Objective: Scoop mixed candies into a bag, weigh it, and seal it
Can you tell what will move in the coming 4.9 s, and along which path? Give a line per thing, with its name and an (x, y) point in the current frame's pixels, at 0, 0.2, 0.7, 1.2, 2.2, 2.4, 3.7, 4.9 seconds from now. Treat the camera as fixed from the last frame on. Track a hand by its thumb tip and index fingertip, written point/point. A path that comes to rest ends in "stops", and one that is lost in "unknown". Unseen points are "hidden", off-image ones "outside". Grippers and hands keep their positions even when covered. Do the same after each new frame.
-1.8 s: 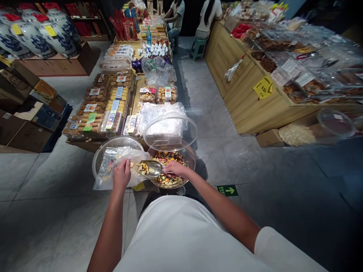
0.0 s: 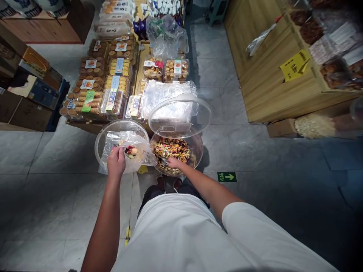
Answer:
clear plastic candy bag: (129, 153) (131, 153) (133, 154) (132, 153) (132, 155) (131, 155) (121, 162) (130, 161)
metal scoop: (163, 161) (165, 161) (163, 158) (170, 162) (164, 162) (166, 162) (136, 157) (172, 153)
left hand: (123, 149)/(126, 150) (123, 149)/(126, 151) (121, 155)/(123, 155) (122, 154)/(125, 154) (119, 159)/(123, 159) (122, 157)/(125, 157) (126, 156)/(131, 154) (132, 157)/(136, 157)
right hand: (169, 165)/(169, 166) (170, 166)/(169, 165) (167, 163)/(166, 162) (174, 167)/(175, 165) (171, 167)/(171, 168) (171, 166)/(172, 167) (144, 164)/(144, 161) (182, 160)/(184, 163)

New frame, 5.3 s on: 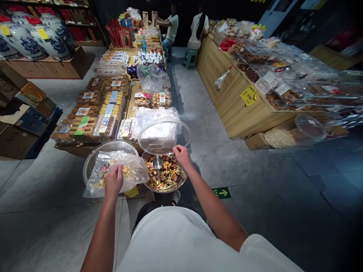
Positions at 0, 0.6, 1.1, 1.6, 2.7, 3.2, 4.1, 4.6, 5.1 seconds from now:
clear plastic candy bag: (118, 173) (115, 168) (113, 164) (164, 175) outside outside outside outside outside
clear round bin lid: (164, 137) (162, 141) (164, 165) (177, 154) hidden hidden hidden hidden hidden
left hand: (121, 167)/(124, 167) (97, 157)/(99, 154) (90, 148)/(92, 142) (151, 153)/(152, 146) (353, 219)/(341, 210) outside outside outside outside

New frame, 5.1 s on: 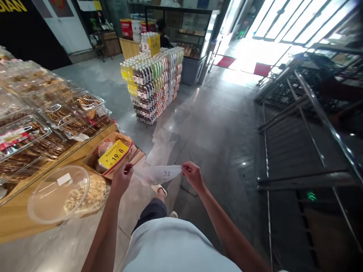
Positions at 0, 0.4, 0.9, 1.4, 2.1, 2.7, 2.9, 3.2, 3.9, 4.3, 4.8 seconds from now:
clear plastic candy bag: (157, 175) (150, 127) (140, 96) (126, 80) (104, 69) (93, 57) (91, 54) (90, 50) (94, 41) (94, 38) (95, 33)
left hand: (133, 168)/(132, 165) (132, 125)/(131, 126) (126, 98)/(126, 100) (114, 83)/(114, 84) (93, 71)/(94, 73) (83, 58)/(84, 60) (82, 55)/(83, 57) (81, 48)/(82, 50) (86, 40)/(87, 42) (87, 37)/(88, 39) (89, 32)/(90, 34)
right hand: (182, 167)/(181, 168) (167, 119)/(168, 122) (153, 89)/(153, 91) (135, 72)/(135, 75) (111, 62)/(113, 65) (100, 52)/(102, 54) (99, 50)/(100, 53) (99, 46)/(100, 49) (100, 38)/(101, 40) (100, 35)/(100, 36) (101, 31)/(101, 32)

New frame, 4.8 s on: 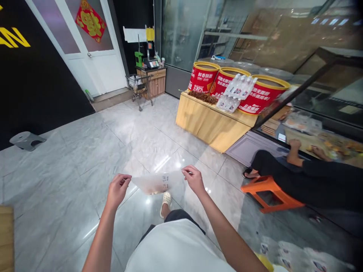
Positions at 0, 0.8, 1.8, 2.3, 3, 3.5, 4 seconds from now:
clear plastic candy bag: (156, 183) (161, 112) (165, 81) (169, 73) (173, 67) (172, 63) (168, 56)
left hand: (131, 178)/(132, 177) (147, 104)/(147, 107) (157, 74)/(156, 77) (162, 67)/(162, 69) (168, 61)/(167, 63) (166, 59)/(166, 61) (164, 52)/(164, 54)
right hand: (183, 170)/(182, 172) (175, 100)/(174, 103) (174, 74)/(174, 75) (177, 66)/(177, 67) (180, 61)/(180, 62) (178, 56)/(177, 57) (173, 50)/(172, 52)

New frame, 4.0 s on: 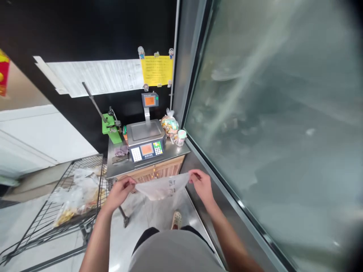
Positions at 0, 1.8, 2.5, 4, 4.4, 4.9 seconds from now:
clear plastic candy bag: (162, 187) (142, 111) stops
right hand: (191, 174)/(188, 174) (166, 107)/(165, 107) (160, 156)/(159, 148) (166, 161)/(163, 151) (164, 162)/(163, 152) (164, 158)/(163, 156)

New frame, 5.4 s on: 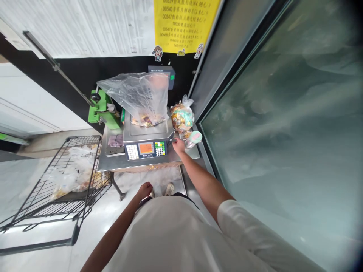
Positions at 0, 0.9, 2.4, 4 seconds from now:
small white price label: (172, 141) (168, 143) (141, 126) hidden
left hand: (152, 188)/(152, 189) (153, 180)/(153, 180) (140, 125)/(139, 127) (150, 114)/(149, 109)
right hand: (174, 142)/(174, 139) (171, 145)/(172, 144) (143, 125)/(145, 127) (140, 107)/(139, 103)

